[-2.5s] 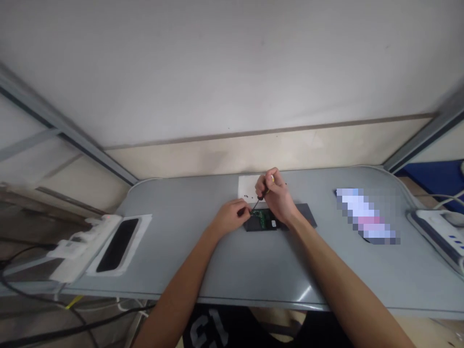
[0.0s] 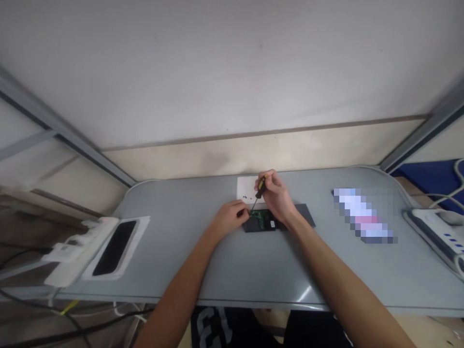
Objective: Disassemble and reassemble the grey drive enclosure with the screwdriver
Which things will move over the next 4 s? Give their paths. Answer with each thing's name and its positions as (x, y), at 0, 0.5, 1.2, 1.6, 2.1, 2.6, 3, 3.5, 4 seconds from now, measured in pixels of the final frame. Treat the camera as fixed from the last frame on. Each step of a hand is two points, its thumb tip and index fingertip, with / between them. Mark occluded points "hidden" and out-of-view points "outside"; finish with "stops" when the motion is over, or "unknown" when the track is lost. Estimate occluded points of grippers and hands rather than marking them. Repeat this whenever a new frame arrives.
right hand: (266, 176)/(267, 180) (269, 174)/(271, 180) (274, 169)/(265, 176) (270, 173)/(263, 177) (271, 170)/(262, 177) (272, 170)/(265, 174) (270, 170)/(262, 176) (276, 168)/(266, 175) (276, 169)/(263, 177)

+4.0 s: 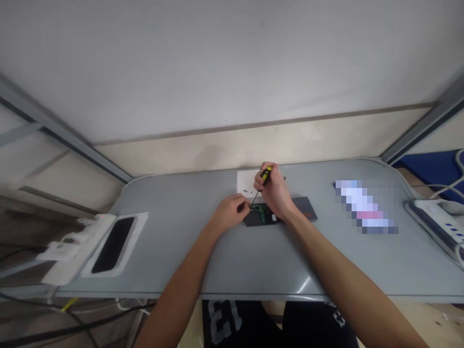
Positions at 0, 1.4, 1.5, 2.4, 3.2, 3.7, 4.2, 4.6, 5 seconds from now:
black and yellow screwdriver: (262, 182) (262, 182) (263, 180) (262, 181) (281, 172) (305, 165) (321, 174) (304, 209) (305, 207)
green circuit board: (264, 214) (264, 214) (264, 214) (264, 214) (264, 214) (264, 214) (265, 212) (263, 211) (278, 245)
left hand: (245, 205)/(249, 208) (244, 205)/(249, 208) (244, 205)/(250, 208) (244, 204)/(250, 207) (252, 201)/(253, 203) (262, 188)/(261, 190) (270, 225)/(272, 202) (272, 223)/(273, 201) (286, 259)/(293, 240)
right hand: (277, 161)/(264, 170) (275, 162)/(262, 172) (275, 161)/(263, 172) (273, 163)/(261, 173) (302, 150)/(285, 160) (328, 149)/(308, 154) (318, 165)/(301, 173) (295, 207)/(288, 202) (298, 207)/(290, 201)

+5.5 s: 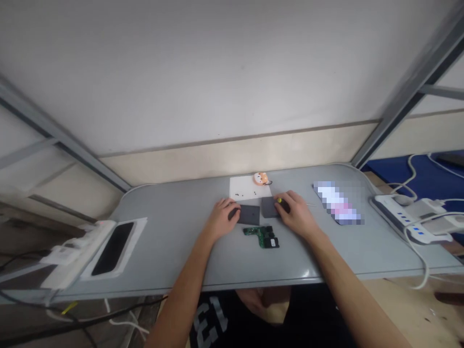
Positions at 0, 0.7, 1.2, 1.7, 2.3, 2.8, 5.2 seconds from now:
left hand: (238, 210)/(241, 210) (244, 219)/(239, 207) (248, 220)/(246, 209) (260, 231)/(256, 224) (232, 208)/(232, 215) (233, 209)/(232, 213) unknown

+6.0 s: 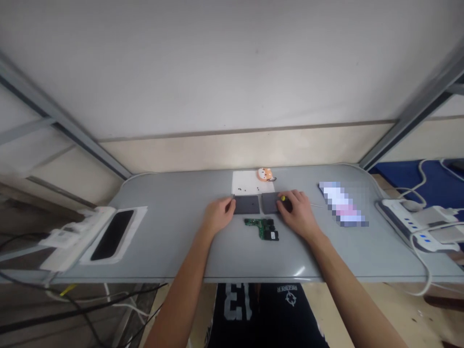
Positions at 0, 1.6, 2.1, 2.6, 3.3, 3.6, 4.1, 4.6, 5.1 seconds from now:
black and yellow screwdriver: (289, 203) (288, 203) (288, 203) (287, 203) (290, 203) (290, 203) (290, 203) (280, 240) (264, 207)
green circuit board: (265, 228) (265, 228) (265, 228) (265, 228) (265, 228) (265, 228) (265, 228) (265, 229) (251, 204)
right hand: (279, 203)/(278, 198) (280, 201)/(277, 202) (279, 201)/(277, 201) (279, 202)/(277, 202) (281, 202)/(279, 202) (281, 202)/(279, 202) (282, 201)/(279, 202) (268, 242)/(266, 230) (254, 210)/(251, 204)

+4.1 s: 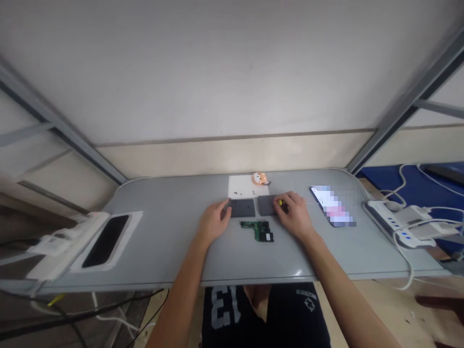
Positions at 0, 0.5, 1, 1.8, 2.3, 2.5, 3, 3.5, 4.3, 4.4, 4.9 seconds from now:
black and yellow screwdriver: (285, 206) (275, 242) (259, 210) (286, 187) (277, 182) (280, 180) (274, 185) (273, 183) (272, 186) (272, 186) (271, 189)
green circuit board: (260, 230) (261, 232) (248, 207) (247, 207) (248, 206) stops
left hand: (230, 208)/(231, 201) (230, 209)/(229, 200) (231, 210)/(232, 201) (253, 211)/(254, 192) (255, 220)/(257, 202) (254, 220)/(256, 202) (257, 220)/(258, 202) (260, 219)/(259, 203) (250, 200)/(250, 201) (249, 200)/(250, 201) (251, 206)/(251, 208)
right hand: (276, 204)/(274, 205) (264, 244)/(262, 233) (250, 214)/(248, 208) (279, 180)/(272, 174) (287, 166)/(279, 179) (290, 165)/(280, 177) (281, 169)/(274, 182) (281, 170)/(274, 183) (279, 169)/(273, 183) (279, 169)/(273, 183) (271, 176)/(270, 189)

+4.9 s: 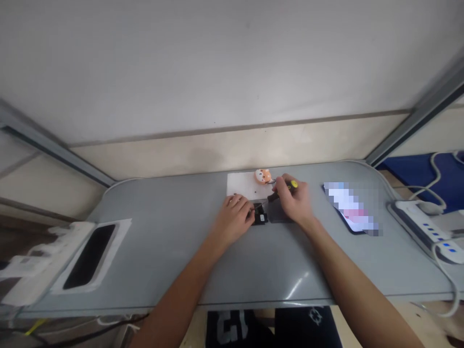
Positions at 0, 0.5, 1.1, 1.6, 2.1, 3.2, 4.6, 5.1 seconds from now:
black and yellow screwdriver: (278, 194) (275, 193) (271, 194) (270, 193) (267, 192) (260, 194) (270, 193) (276, 191)
left hand: (254, 211)/(253, 214) (260, 217)/(258, 208) (259, 225)/(259, 208) (260, 224)/(260, 207) (261, 225)/(259, 212) (261, 226)/(257, 217) stops
right hand: (277, 178)/(276, 193) (271, 187)/(275, 183) (265, 188)/(270, 185) (262, 188)/(269, 190) (268, 191)/(264, 192) (263, 174)/(262, 182) (272, 177)/(274, 185) (271, 176)/(276, 185)

